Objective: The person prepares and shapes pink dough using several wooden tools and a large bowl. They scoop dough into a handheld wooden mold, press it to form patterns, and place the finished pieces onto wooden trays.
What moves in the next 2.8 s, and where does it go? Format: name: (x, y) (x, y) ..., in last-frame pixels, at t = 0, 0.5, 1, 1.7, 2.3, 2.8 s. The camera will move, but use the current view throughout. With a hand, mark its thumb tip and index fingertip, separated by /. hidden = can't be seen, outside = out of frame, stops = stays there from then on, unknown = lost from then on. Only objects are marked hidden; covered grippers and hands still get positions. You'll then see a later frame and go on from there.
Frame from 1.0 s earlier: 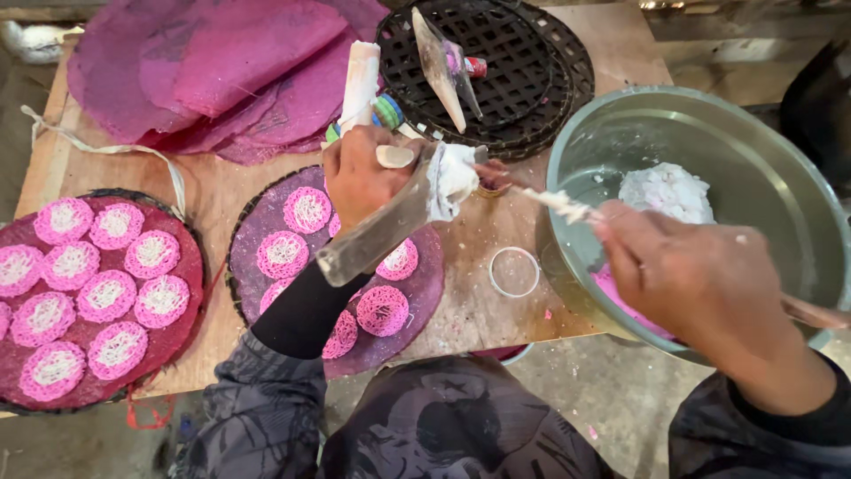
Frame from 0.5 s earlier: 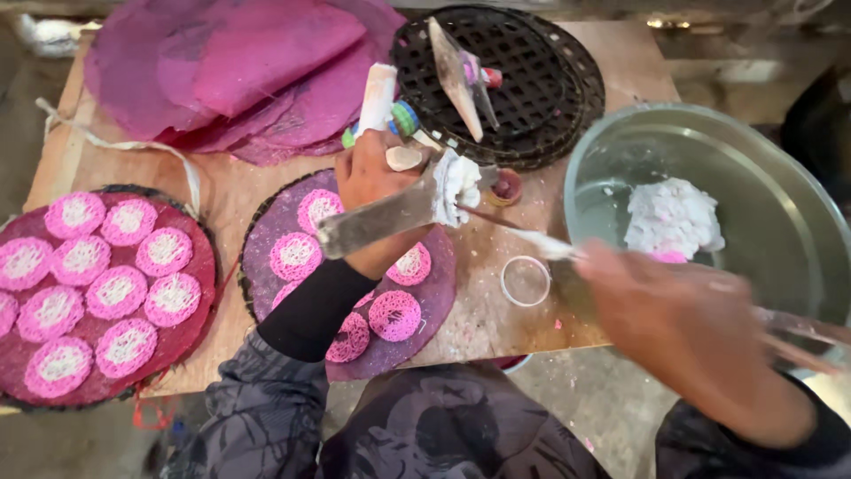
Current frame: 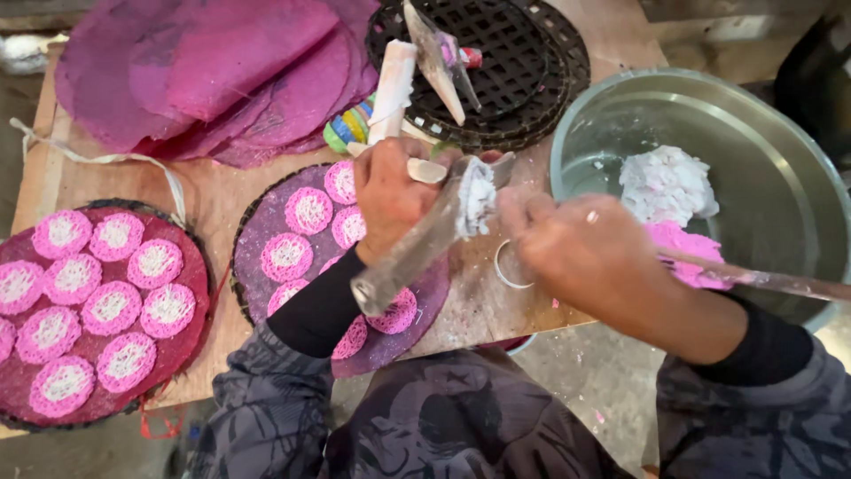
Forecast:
wooden dough mold with metal cylinder: (455, 206) (474, 181) (271, 162) (325, 184) (337, 316) (328, 324)
T-shaped wooden plunger: (392, 106) (411, 95) (402, 93) (471, 272) (458, 254) (345, 284)
wooden spatula with white dough: (512, 213) (548, 222) (767, 237) (683, 217) hidden hidden
left hand: (458, 174)/(447, 158) (493, 162)/(480, 145) (448, 114)/(438, 95) (371, 186)/(377, 164) (367, 326)/(340, 289) (369, 330)/(336, 298)
right hand: (536, 243)/(522, 214) (560, 251)/(564, 236) (717, 227)/(722, 227) (508, 228)/(456, 230) (442, 312)/(445, 249) (384, 333)/(374, 297)

